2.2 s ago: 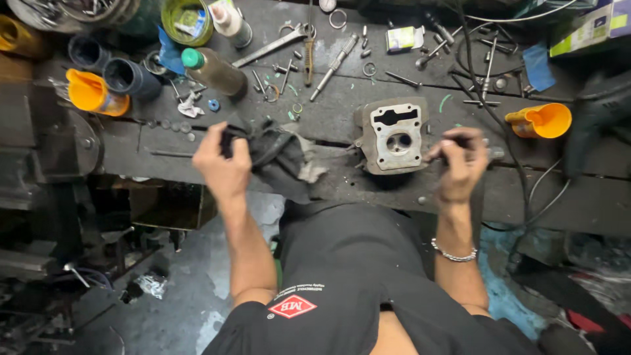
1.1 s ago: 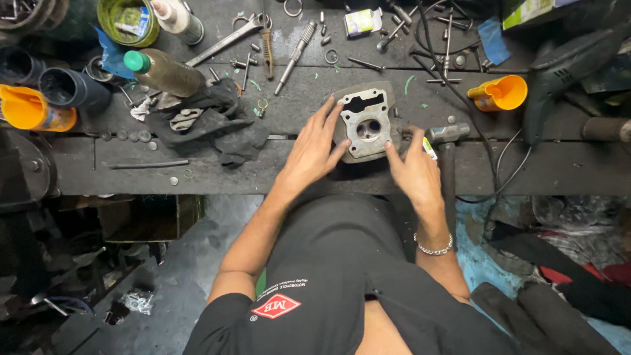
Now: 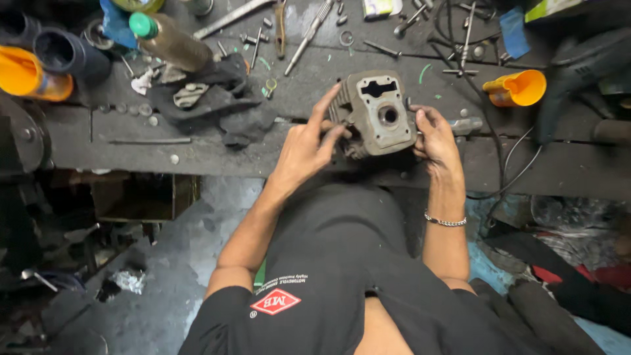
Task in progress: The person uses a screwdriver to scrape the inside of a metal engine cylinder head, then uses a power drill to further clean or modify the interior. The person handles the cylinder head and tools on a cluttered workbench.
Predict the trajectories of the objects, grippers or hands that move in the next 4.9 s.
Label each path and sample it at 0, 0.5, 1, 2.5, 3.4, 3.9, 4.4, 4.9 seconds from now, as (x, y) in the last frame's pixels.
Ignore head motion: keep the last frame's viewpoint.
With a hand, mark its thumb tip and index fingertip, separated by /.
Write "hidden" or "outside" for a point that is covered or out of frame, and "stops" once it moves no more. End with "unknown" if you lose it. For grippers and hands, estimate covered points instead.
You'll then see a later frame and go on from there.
metal engine cylinder head: (377, 114) (358, 130) (347, 118) (354, 103) stops
dark power drill with wire brush: (584, 67) (584, 67) (584, 67) outside (401, 194) (312, 176) (309, 152) (310, 145)
left hand: (340, 132)/(332, 87) (332, 114)/(320, 74) (303, 130)/(299, 97) (281, 92)/(273, 72) (333, 152)/(354, 130) (252, 138)/(263, 136) (296, 130)/(288, 127) (282, 162)/(274, 160)
right hand: (419, 110)/(409, 111) (399, 133)/(391, 136) (379, 135)/(376, 131) (580, 224)/(594, 199) (428, 238)/(438, 183) (376, 181)/(363, 150) (365, 182)/(353, 159) (402, 176)/(419, 174)

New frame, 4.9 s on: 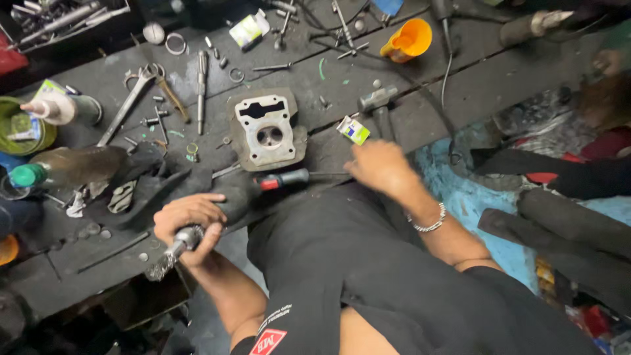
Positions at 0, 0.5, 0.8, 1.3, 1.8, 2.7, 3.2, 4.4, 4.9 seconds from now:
dark power drill with wire brush: (229, 200) (224, 199) (223, 199) (225, 196) (224, 198) (223, 207) (223, 204) (220, 185) (220, 185)
dark-handled hammer: (383, 116) (383, 115) (434, 99) (544, 78) (489, 56) (488, 64) stops
left hand: (216, 224)/(208, 226) (213, 226)/(203, 223) (213, 229)/(203, 225) (211, 226)/(204, 220) (215, 219)/(203, 218) (204, 221)/(204, 220) (198, 203)/(200, 204) (198, 149)/(169, 129) (308, 245)/(322, 222)
right hand: (348, 168)/(363, 158) (374, 130)/(388, 117) (420, 109)/(428, 96) (524, 104)/(555, 78) (497, 63)/(499, 48) outside outside (504, 171)/(529, 157) unknown

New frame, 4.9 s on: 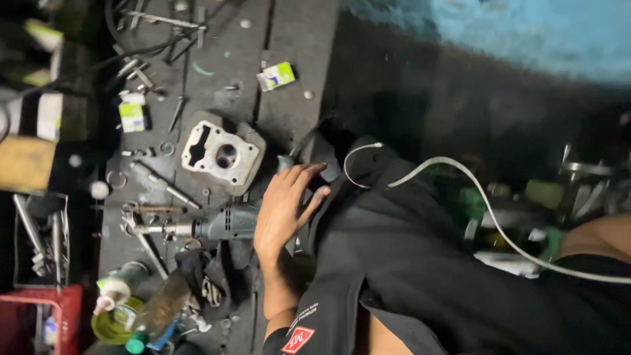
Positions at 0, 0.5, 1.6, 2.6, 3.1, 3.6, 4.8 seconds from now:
left hand: (328, 192)/(319, 166) (397, 149)/(395, 121) (611, 53)/(613, 71) outside outside outside outside

